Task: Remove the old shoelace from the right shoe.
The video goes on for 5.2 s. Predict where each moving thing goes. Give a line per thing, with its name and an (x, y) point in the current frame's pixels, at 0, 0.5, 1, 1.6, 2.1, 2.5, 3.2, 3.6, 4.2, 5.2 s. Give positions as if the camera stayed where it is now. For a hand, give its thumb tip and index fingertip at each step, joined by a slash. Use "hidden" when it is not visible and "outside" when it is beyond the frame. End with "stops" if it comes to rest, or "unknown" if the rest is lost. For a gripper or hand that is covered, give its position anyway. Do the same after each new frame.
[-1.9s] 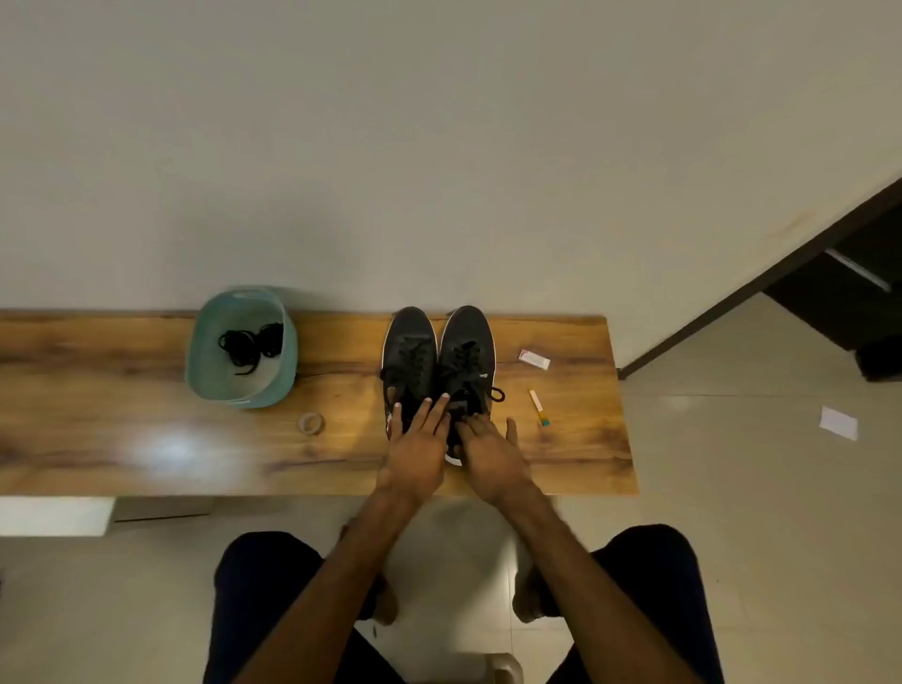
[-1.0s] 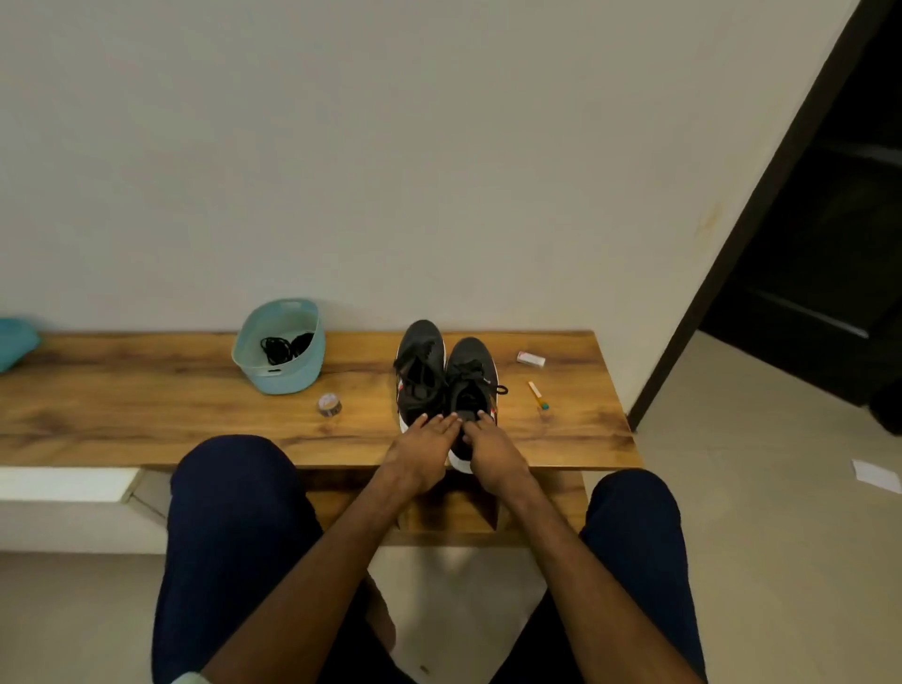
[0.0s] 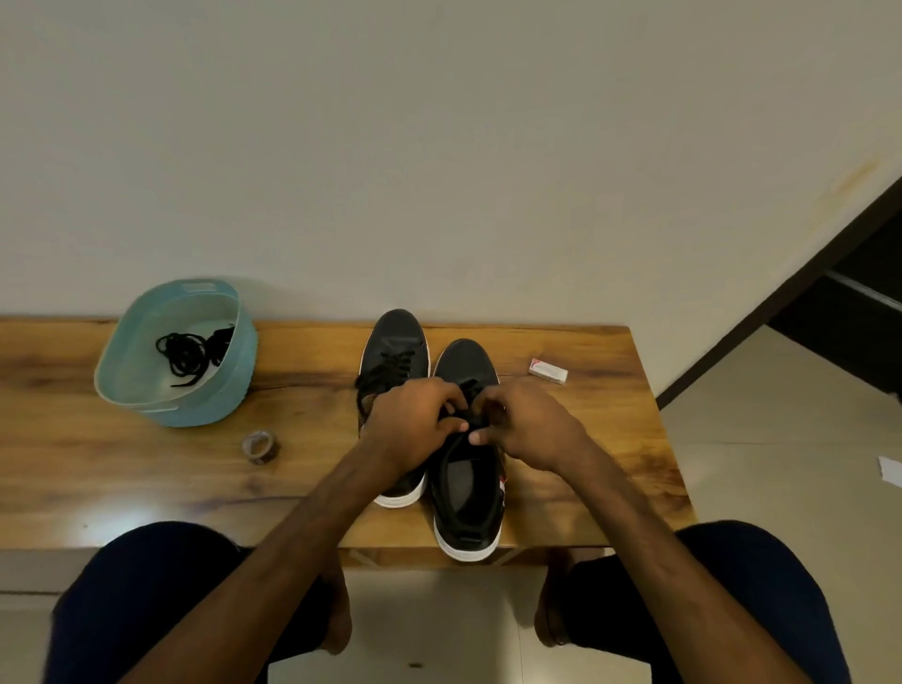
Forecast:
black sneaker with white sole: (467, 448) (466, 450) (467, 449) (464, 451) (464, 451) (464, 452) (467, 463) stops
black shoelace: (472, 403) (480, 416) (481, 406) (456, 409) (462, 412) (469, 414) (468, 421) (469, 425) (466, 423) (487, 428)
left hand: (466, 416)/(465, 405) (466, 423)/(472, 397) (469, 389)/(462, 409) (347, 278)/(371, 327) (434, 401)/(382, 344) (471, 427)/(457, 416) (407, 356)/(422, 363) (323, 317)/(330, 312) (385, 377)/(384, 367) (470, 413)/(463, 401)
right hand: (471, 438)/(473, 416) (490, 396)/(492, 403) (544, 342)/(537, 350) (490, 381)/(489, 372) (492, 415)/(490, 401) (478, 431)/(475, 425) (488, 408)/(488, 437) (581, 326)/(564, 362) (525, 404)/(533, 416) (503, 456)/(505, 461)

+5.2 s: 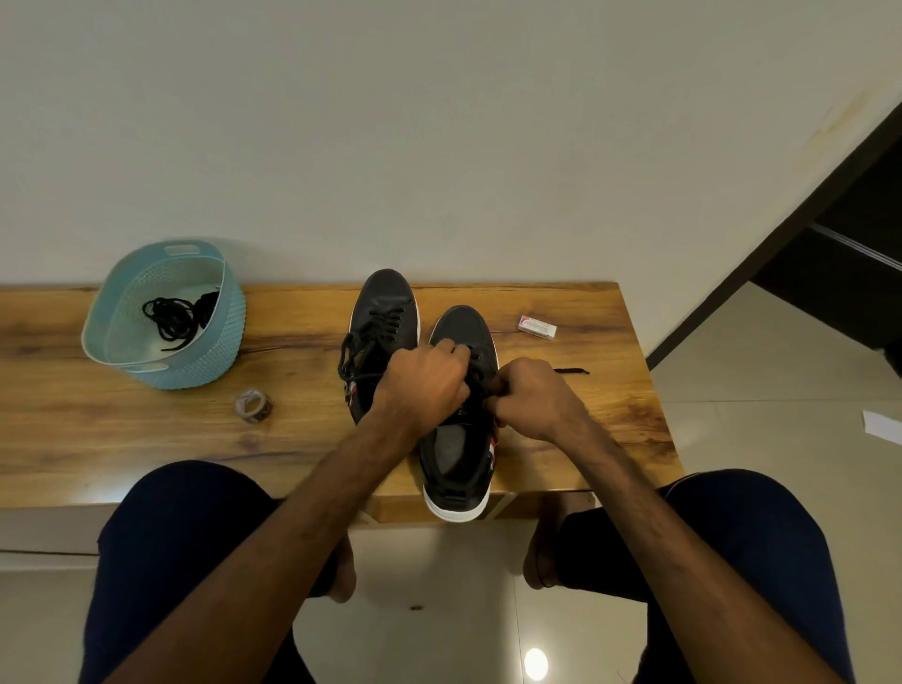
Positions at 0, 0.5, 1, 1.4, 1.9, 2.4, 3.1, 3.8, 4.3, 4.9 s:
black sneaker with white sole: (459, 416) (459, 414) (471, 402) (473, 403) (472, 387) (474, 387) (470, 387) (458, 387) stops
black shoelace: (476, 378) (485, 385) (464, 359) (485, 366) (468, 350) (460, 353) (457, 347) (464, 343) (472, 346) (457, 354)
left hand: (459, 362)/(452, 350) (482, 393)/(482, 361) (411, 331)/(406, 327) (485, 376)/(481, 350) (414, 325)/(406, 330) (331, 350)/(319, 332) (443, 362)/(434, 337) (440, 349)/(425, 336) (436, 349)/(420, 340) (439, 351)/(426, 363)
right hand: (492, 404)/(495, 409) (491, 399)/(492, 400) (502, 379)/(507, 387) (503, 377)/(506, 382) (505, 367)/(507, 377) (507, 368)/(511, 375) (456, 368)/(462, 358) (493, 318)/(489, 331) (519, 324)/(518, 348) (445, 375)/(458, 363)

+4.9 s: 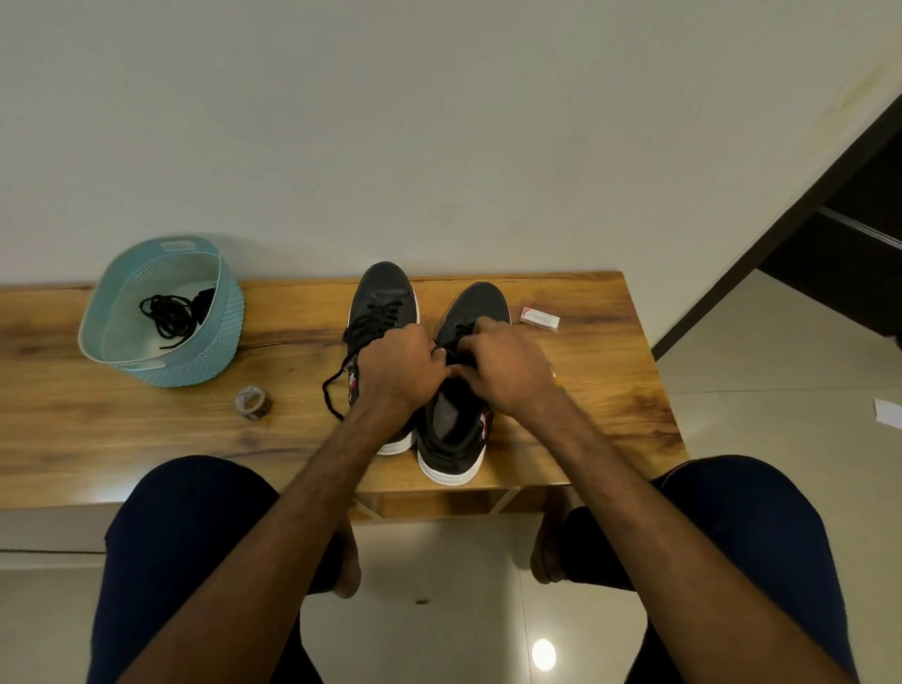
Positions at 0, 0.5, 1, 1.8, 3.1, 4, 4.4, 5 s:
black sneaker with white sole: (462, 385) (463, 385) (461, 387) (459, 400) (463, 387) (478, 375) stops
black shoelace: (457, 347) (470, 348) (459, 350) (452, 365) (467, 356) (493, 344) stops
left hand: (438, 344)/(425, 357) (442, 347)/(427, 368) (437, 348)/(423, 365) (427, 360)/(420, 373) (437, 359)/(434, 352) (484, 331)/(481, 319) (495, 322)/(483, 310) (500, 340)/(485, 325)
right hand: (445, 368)/(458, 357) (511, 305)/(513, 336) (454, 356)/(457, 363) (461, 361)/(477, 382) (479, 367)/(483, 370) (503, 360)/(501, 345) (508, 363)/(502, 343) (496, 361)/(507, 338)

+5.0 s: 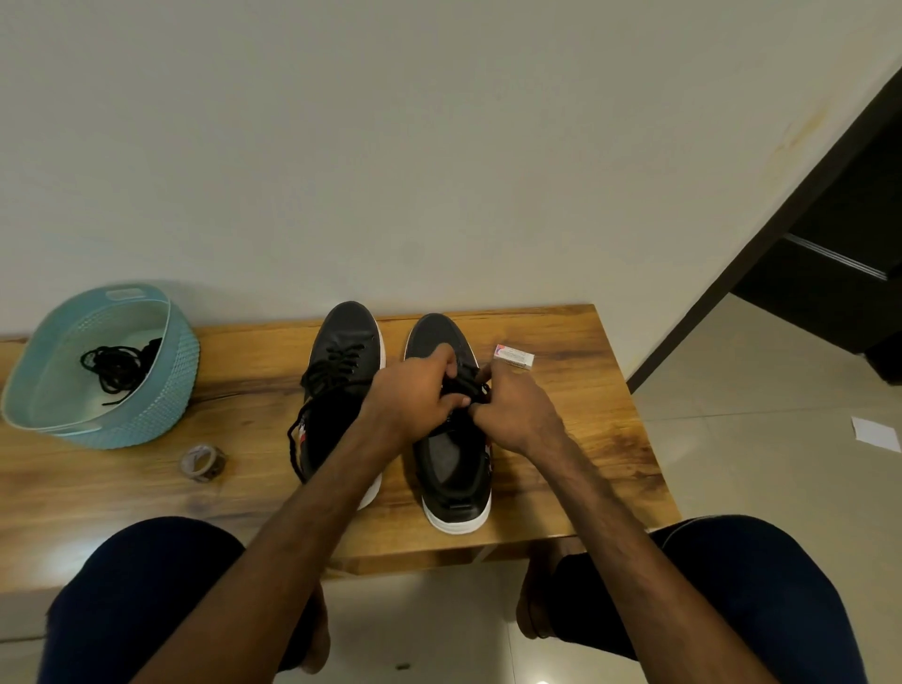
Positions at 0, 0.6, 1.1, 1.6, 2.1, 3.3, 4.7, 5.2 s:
black shoelace: (464, 386) (467, 381) (457, 378) (460, 384) (454, 385) (432, 382) (438, 377) (457, 383)
left hand: (468, 385)/(452, 369) (458, 385)/(446, 366) (450, 360)/(441, 365) (446, 381)/(440, 381) (461, 384)/(444, 360) (397, 350)/(379, 359) (423, 377)/(411, 368) (458, 385)/(442, 396)
right hand: (465, 407)/(477, 381) (477, 407)/(477, 385) (477, 397)/(477, 370) (475, 396)/(479, 382) (461, 388)/(474, 381) (470, 387)/(479, 381) (462, 385)/(475, 385) (463, 392)/(473, 388)

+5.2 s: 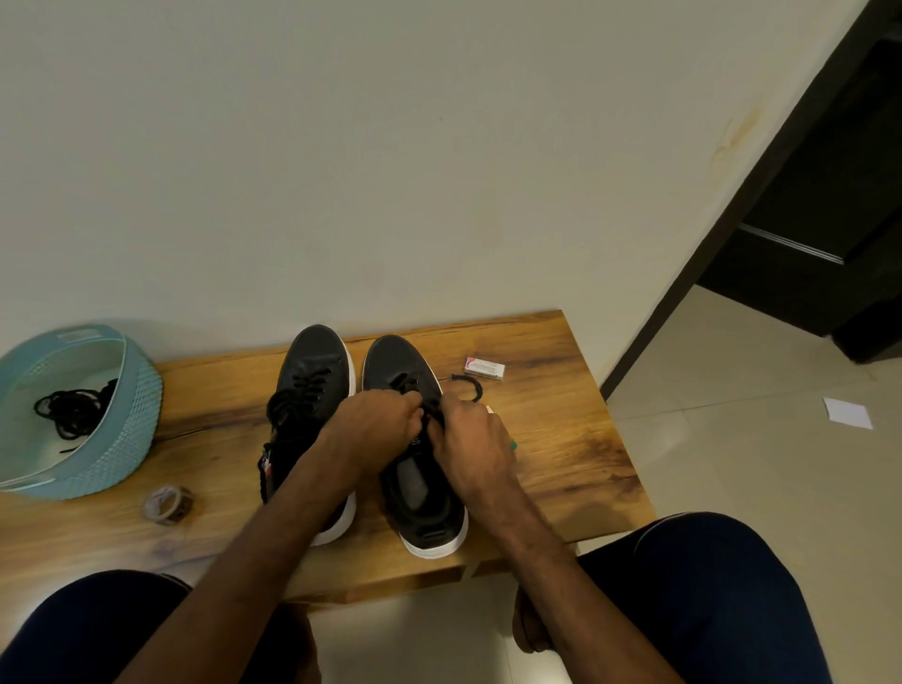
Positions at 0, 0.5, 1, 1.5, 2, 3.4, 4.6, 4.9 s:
black shoelace: (424, 402) (405, 398) (414, 397) (417, 402) (410, 400) (414, 414) (407, 404) (412, 399)
left hand: (425, 404)/(410, 417) (394, 429)/(370, 449) (419, 403)/(405, 402) (422, 413)/(402, 437) (411, 424)/(395, 451) (400, 420)/(392, 442) (364, 399)/(371, 428) (373, 411)/(368, 447)
right hand: (431, 410)/(442, 405) (435, 405)/(444, 401) (429, 401)/(436, 402) (442, 406)/(445, 409) (440, 403)/(447, 410) (461, 389)/(460, 412) (446, 399)/(453, 403) (451, 394)/(457, 398)

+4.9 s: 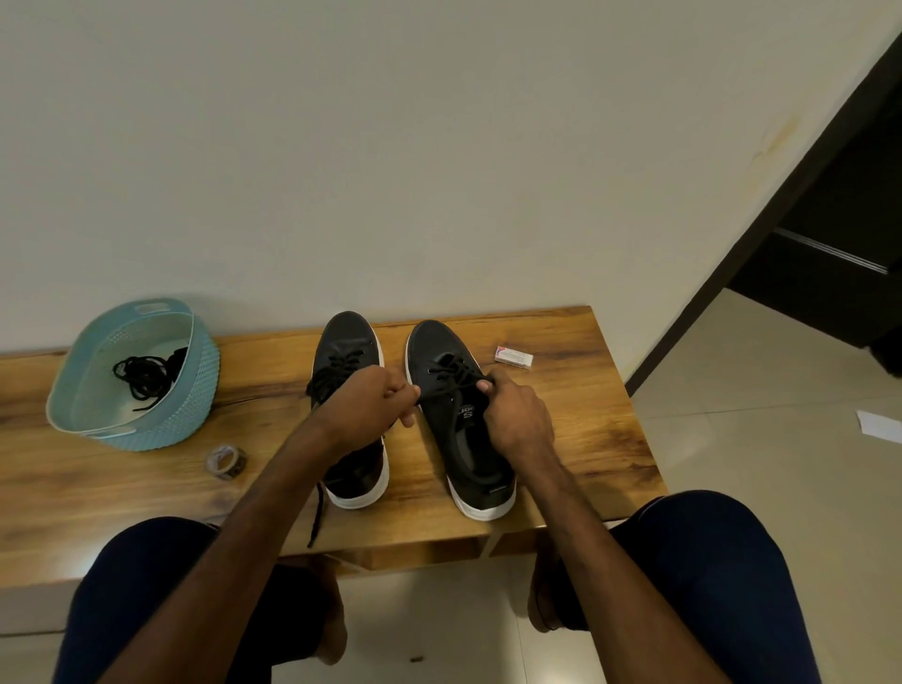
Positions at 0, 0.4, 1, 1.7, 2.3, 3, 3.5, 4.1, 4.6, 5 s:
black shoelace: (448, 379) (464, 383) (461, 382) (448, 373) (457, 381) (449, 382) (450, 382) (441, 382) (430, 384) (430, 380)
left hand: (414, 387)/(409, 419) (466, 394)/(448, 372) (455, 385)/(455, 395) (463, 376)/(448, 413) (457, 389)/(458, 413) (450, 387)/(441, 411) (444, 385)/(438, 408) (430, 384)/(423, 410) (433, 400)/(414, 415) (453, 388)/(441, 430)
right hand: (484, 378)/(488, 383) (495, 390)/(494, 378) (479, 380)/(475, 391) (467, 379)/(466, 389) (477, 383)/(487, 412) (466, 390)/(478, 402) (498, 370)/(500, 385) (462, 392)/(470, 393) (448, 396)/(460, 384) (466, 380)/(463, 389)

